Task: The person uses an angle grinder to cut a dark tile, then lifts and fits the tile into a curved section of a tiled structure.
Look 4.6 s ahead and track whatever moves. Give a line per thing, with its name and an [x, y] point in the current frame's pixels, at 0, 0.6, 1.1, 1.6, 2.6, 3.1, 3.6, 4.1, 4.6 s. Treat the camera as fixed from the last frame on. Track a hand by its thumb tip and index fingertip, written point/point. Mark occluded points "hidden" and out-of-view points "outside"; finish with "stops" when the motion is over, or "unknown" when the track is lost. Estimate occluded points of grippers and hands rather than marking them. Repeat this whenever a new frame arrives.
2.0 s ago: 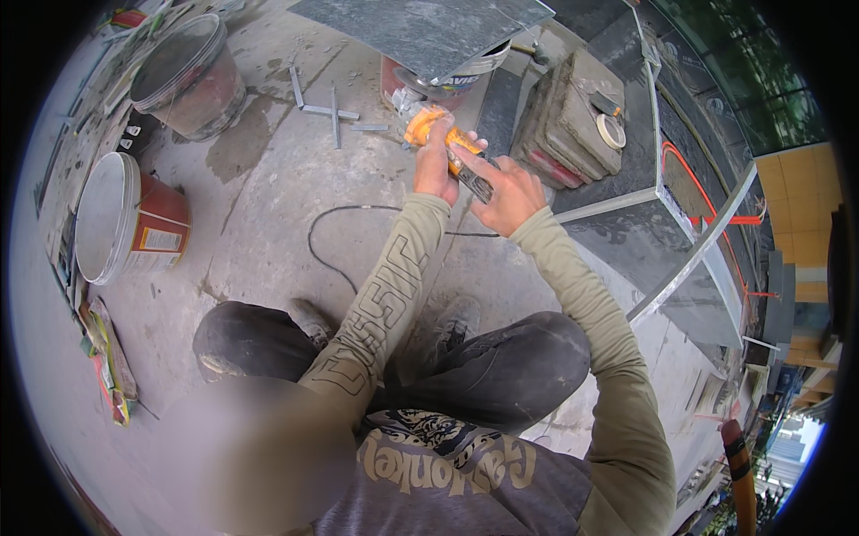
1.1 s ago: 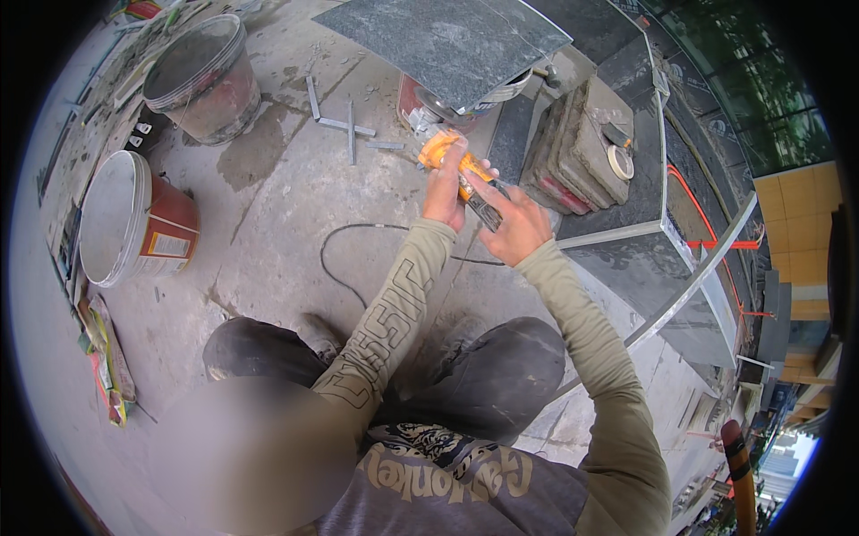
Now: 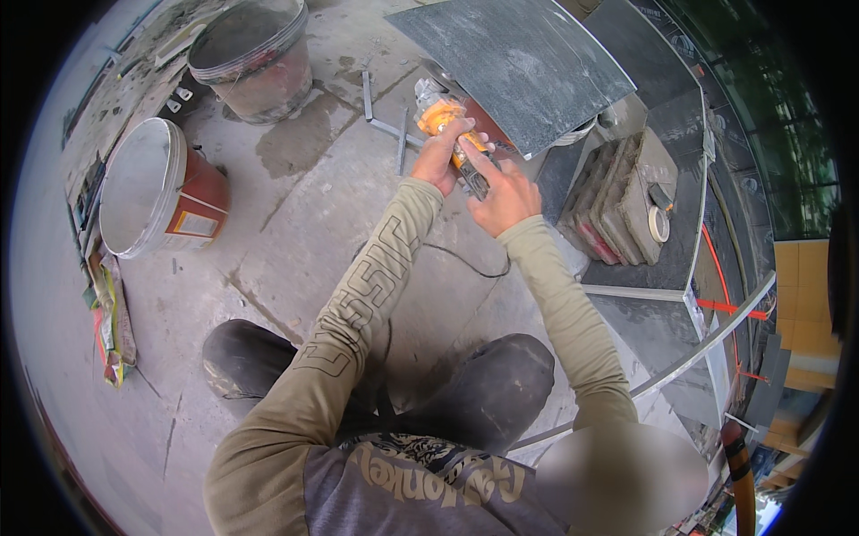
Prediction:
orange angle grinder: [451, 130] [418, 96] [395, 74] [377, 87] [497, 248] [516, 250] [527, 284] [525, 289] [528, 292]
left hand: [469, 123]/[471, 125] [435, 88]/[439, 88] [411, 62]/[415, 64] [390, 79]/[395, 80] [497, 317]/[487, 289] [479, 310]/[470, 299] [438, 161]/[433, 163] [367, 169]/[362, 167] [363, 122]/[357, 130]
right hand: [480, 202]/[466, 143] [446, 160]/[431, 104] [422, 131]/[407, 80] [409, 152]/[410, 88] [485, 291]/[497, 276] [499, 296]/[525, 278] [514, 319]/[542, 300] stops

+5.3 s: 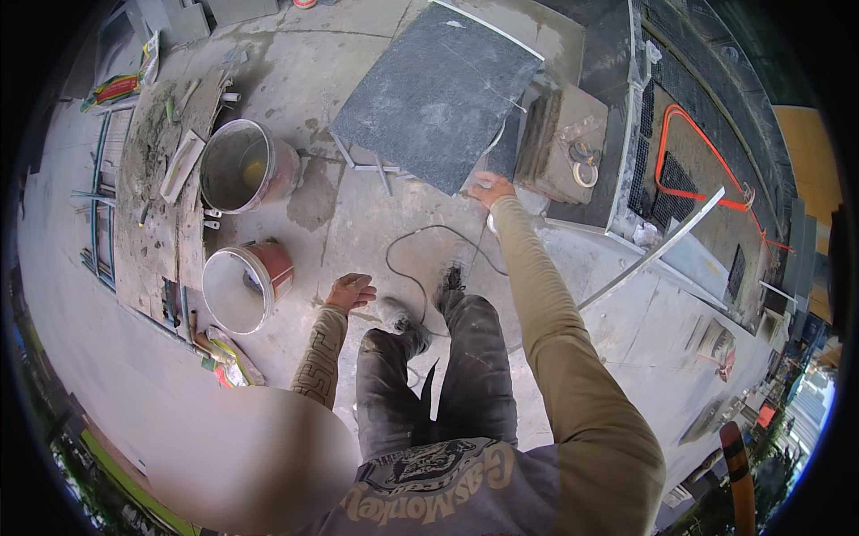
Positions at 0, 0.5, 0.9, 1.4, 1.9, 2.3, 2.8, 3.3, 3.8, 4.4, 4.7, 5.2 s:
large dark grey tile: [438, 96] [438, 96] [438, 101] [437, 97] [437, 95] [442, 102] [438, 97] [455, 90] [380, 5] outside outside outside
white masking tape strip: [490, 27] [490, 27] [490, 27] [499, 39] [475, 14] [577, 110] hidden hidden hidden hidden hidden hidden
thin torn strip of tape: [499, 134] [499, 88] [555, 36] hidden hidden hidden hidden hidden hidden hidden hidden hidden
left hand: [369, 274]/[370, 276] [372, 176]/[370, 184] [370, 172]/[369, 190] [355, 154]/[376, 168] [355, 155]/[374, 172] [351, 162]/[369, 177] [344, 148]/[363, 160] [342, 137]/[363, 142] outside outside outside outside
right hand: [474, 188]/[480, 175] [507, 121]/[518, 117] [559, 54]/[558, 51] [440, 10]/[451, 7] outside [614, 145]/[607, 152] [519, 64]/[528, 55] [553, 39]/[560, 57] [636, 59]/[618, 63] outside outside outside

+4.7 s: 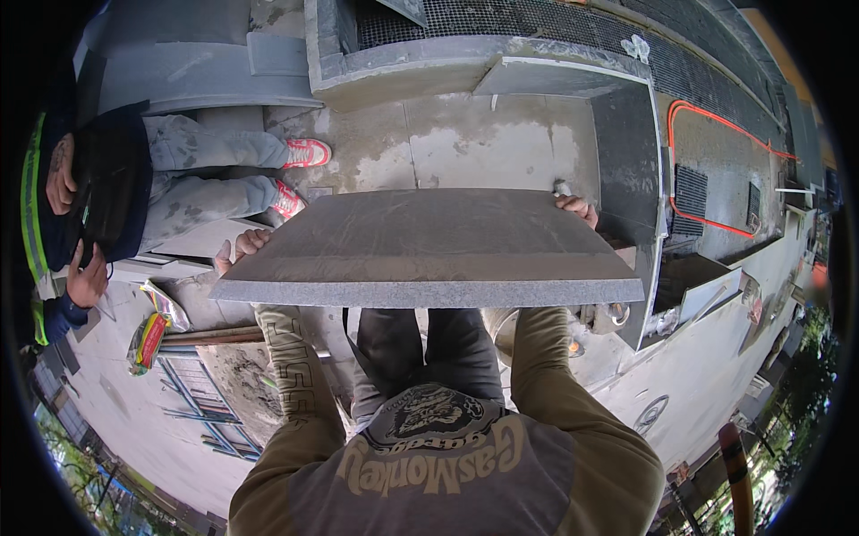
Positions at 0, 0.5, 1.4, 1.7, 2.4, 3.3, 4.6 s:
large dark grey tile: [429, 248] [405, 135] [385, 126] [383, 126] [376, 124] [390, 116] [395, 90]
left hand: [222, 251]/[247, 255] [254, 147]/[267, 146] [263, 127]/[272, 128] [265, 123]/[272, 127] [264, 122]/[260, 124] [256, 118]/[261, 120] [267, 117]/[273, 122]
right hand: [587, 206]/[567, 208] [495, 106]/[500, 107] [481, 110]/[469, 115] [465, 98]/[461, 107] [463, 107]/[460, 103] [471, 105]/[469, 102] [516, 70]/[497, 77]

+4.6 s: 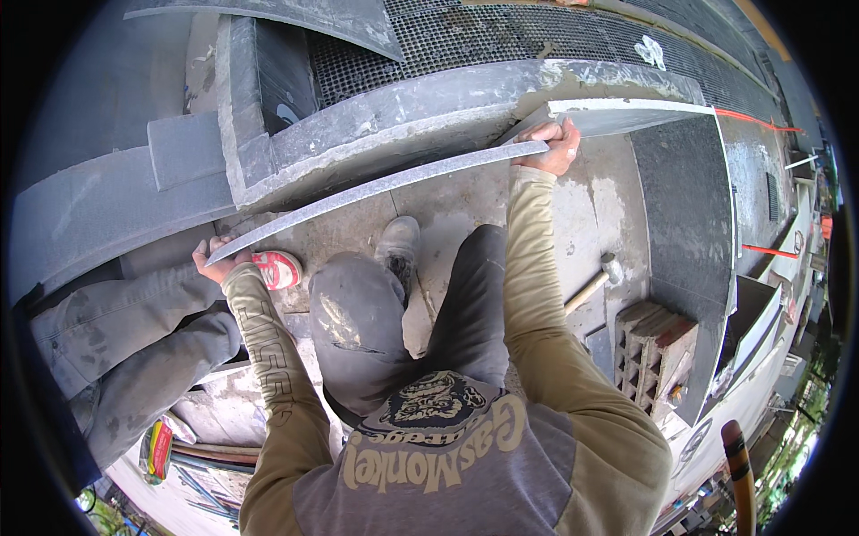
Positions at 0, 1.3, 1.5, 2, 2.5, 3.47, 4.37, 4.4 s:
large dark grey tile: [376, 185] [378, 166] [368, 154] [374, 165] [366, 177] [372, 173] [389, 158] [388, 159]
left hand: [200, 244]/[211, 250] [195, 202]/[216, 194] [194, 198]/[207, 193] [203, 200]/[215, 195] [202, 208]/[213, 198] [193, 224]/[207, 216] [196, 216]/[212, 213] [197, 215]/[212, 213]
right hand: [573, 123]/[545, 139] [522, 122]/[520, 89] [516, 111]/[515, 81] [505, 115]/[505, 89] [520, 120]/[518, 94] [506, 134]/[488, 108] [537, 118]/[521, 89] [538, 122]/[522, 94]

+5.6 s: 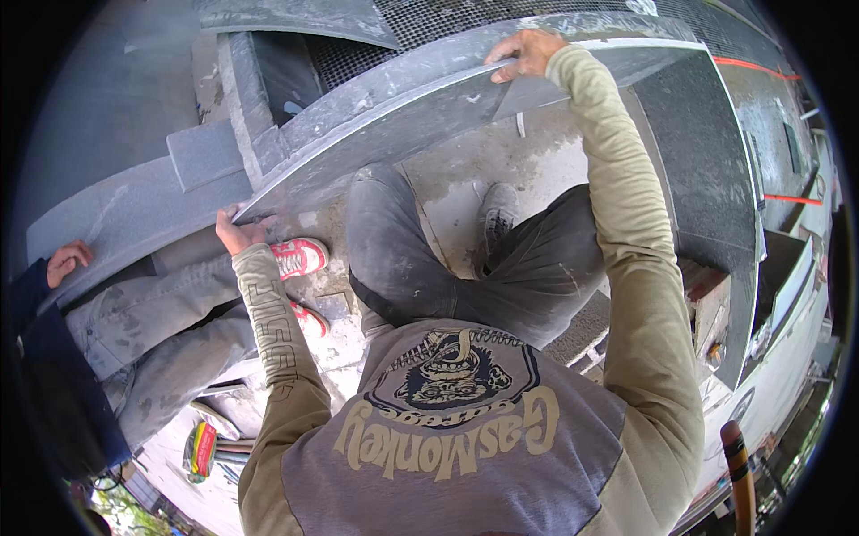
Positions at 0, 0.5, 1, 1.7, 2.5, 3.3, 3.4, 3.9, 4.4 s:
large dark grey tile: [376, 134] [361, 153] [371, 142] [381, 131] [398, 129] [369, 150] [366, 153] [387, 127] [381, 137]
left hand: [224, 210]/[235, 206] [237, 230]/[251, 210] [241, 214]/[254, 206] [229, 218]/[240, 210] [224, 218]/[235, 210] [236, 213]/[248, 203] stops
right hand: [496, 81]/[491, 61] [517, 75]/[507, 60] [500, 79]/[499, 58] [503, 80]/[490, 63] [498, 54]/[491, 55] [515, 55]/[509, 55] [515, 55]/[509, 56] [508, 53]/[502, 52] [504, 58]/[504, 58]

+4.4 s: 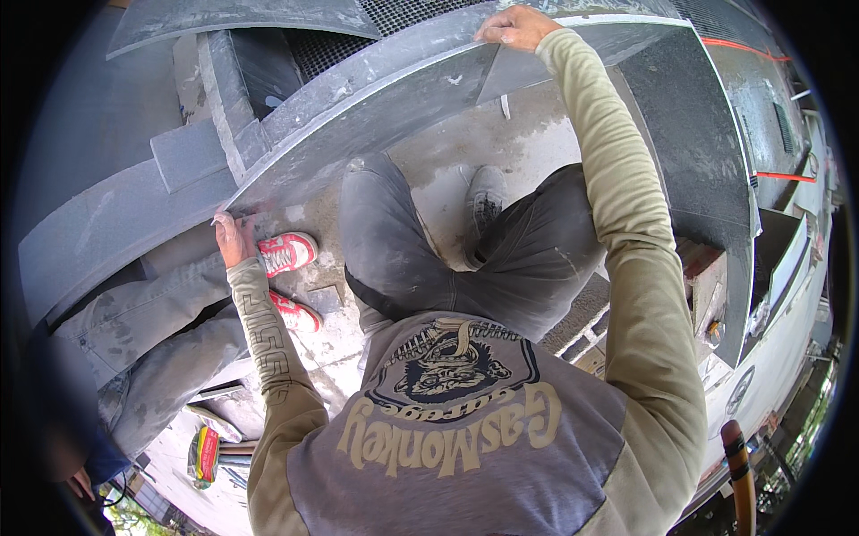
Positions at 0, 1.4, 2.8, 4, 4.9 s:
left hand: [218, 214]/[229, 201] [225, 201]/[229, 194] [246, 184]/[228, 183] [229, 211]/[223, 203] [244, 193]/[237, 188]
right hand: [483, 37]/[484, 38] [499, 51]/[476, 31] [513, 137]/[516, 131] [515, 88]/[521, 88] [507, 54]/[503, 16]

